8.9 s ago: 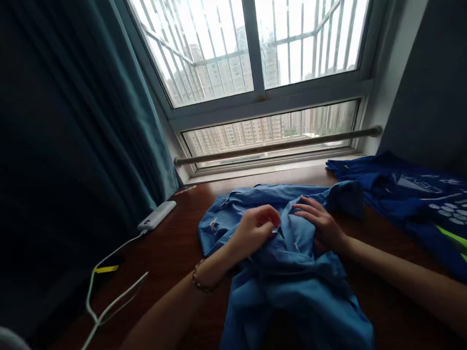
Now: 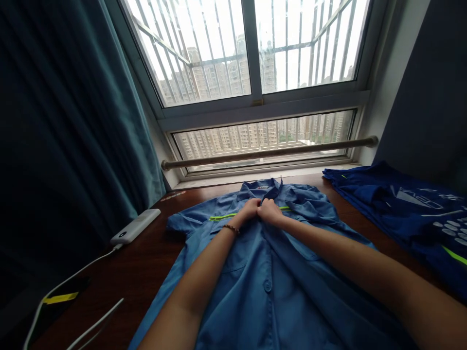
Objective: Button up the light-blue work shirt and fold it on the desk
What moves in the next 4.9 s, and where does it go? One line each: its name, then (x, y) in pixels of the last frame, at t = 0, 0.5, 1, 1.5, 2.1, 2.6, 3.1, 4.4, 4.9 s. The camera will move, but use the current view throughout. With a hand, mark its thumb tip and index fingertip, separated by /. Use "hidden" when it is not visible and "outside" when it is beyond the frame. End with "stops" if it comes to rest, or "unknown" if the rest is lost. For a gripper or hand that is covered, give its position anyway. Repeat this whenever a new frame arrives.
left hand: (263, 211)/(262, 211) (264, 203)/(263, 206) (260, 198)/(264, 202) (253, 202)/(257, 199) (266, 215)/(262, 212) (265, 211)/(260, 211) (264, 207)/(261, 205) stops
right hand: (262, 207)/(264, 203) (272, 206)/(264, 196) (271, 200)/(273, 194) (274, 202)/(272, 201) (269, 200)/(269, 201) (266, 208)/(266, 202) (270, 204)/(269, 198) (262, 209)/(266, 203) (263, 208)/(267, 204)

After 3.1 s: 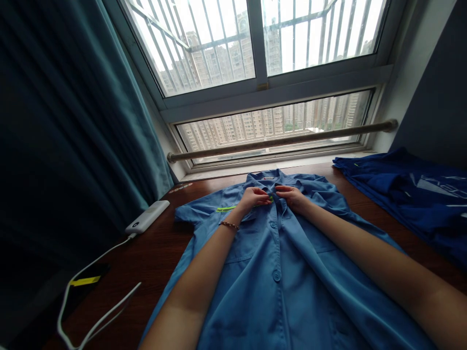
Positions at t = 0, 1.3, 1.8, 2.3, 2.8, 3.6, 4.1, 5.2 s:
right hand: (277, 195)/(275, 188) (269, 199)/(273, 193) stops

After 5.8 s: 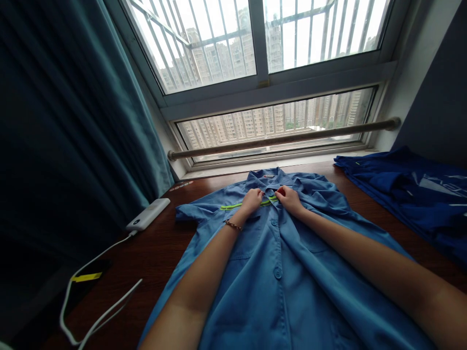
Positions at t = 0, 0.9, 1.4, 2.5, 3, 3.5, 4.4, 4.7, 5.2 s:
light-blue work shirt: (277, 257) (282, 240) (279, 237) (278, 237) (280, 237) stops
left hand: (265, 194)/(265, 196) (271, 191)/(268, 191) (268, 193)/(267, 187) (274, 208)/(270, 204) (281, 199)/(274, 196) (281, 204)/(278, 201) (283, 199)/(279, 195) (281, 198)/(281, 188) (278, 196)/(275, 198)
right hand: (275, 193)/(277, 194) (278, 185)/(277, 184) (280, 186)/(277, 186) (281, 206)/(279, 203) (284, 195)/(283, 194) (284, 196)/(283, 194) (281, 196)/(281, 194) stops

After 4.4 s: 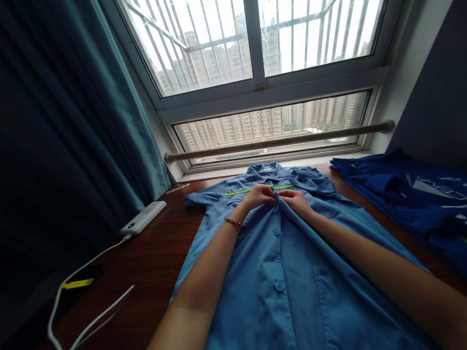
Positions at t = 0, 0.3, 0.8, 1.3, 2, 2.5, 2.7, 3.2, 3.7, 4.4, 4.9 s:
left hand: (279, 202)/(275, 197) (277, 201)/(277, 191) (274, 198)/(272, 200) (276, 201)/(270, 201) (273, 200)/(271, 198) (270, 190)/(272, 188) (276, 193)/(279, 193) (274, 224)/(274, 221) (276, 223)/(272, 220) (275, 223)/(270, 215) (280, 223)/(272, 207)
right hand: (277, 198)/(278, 196) (277, 199)/(279, 197) (276, 200)/(279, 196) (275, 200)/(277, 197) (288, 217)/(286, 217) (294, 215)/(296, 212) (298, 217)/(297, 215) (290, 214)/(291, 217) (288, 215)/(287, 214) (277, 220)/(273, 223) (279, 218)/(280, 217)

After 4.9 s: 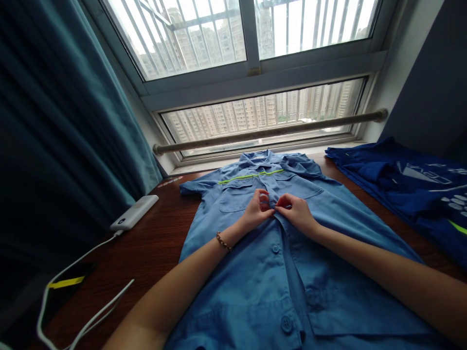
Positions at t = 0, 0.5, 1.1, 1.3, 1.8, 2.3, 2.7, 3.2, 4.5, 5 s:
left hand: (278, 212)/(269, 196) (275, 206)/(268, 193) (277, 208)/(268, 191) (278, 212)/(271, 192) (272, 212)/(278, 206) (270, 198)/(272, 197) (278, 214)/(277, 213) (276, 239)/(272, 233) (279, 239)/(275, 231) (280, 240)/(274, 230)
right hand: (277, 207)/(277, 206) (275, 212)/(276, 207) (275, 205)/(277, 208) (275, 206)/(277, 209) (279, 205)/(278, 206) (281, 229)/(284, 223) (280, 231)/(283, 222) (283, 223)/(282, 224) (287, 227)/(285, 223) (281, 230)/(280, 226)

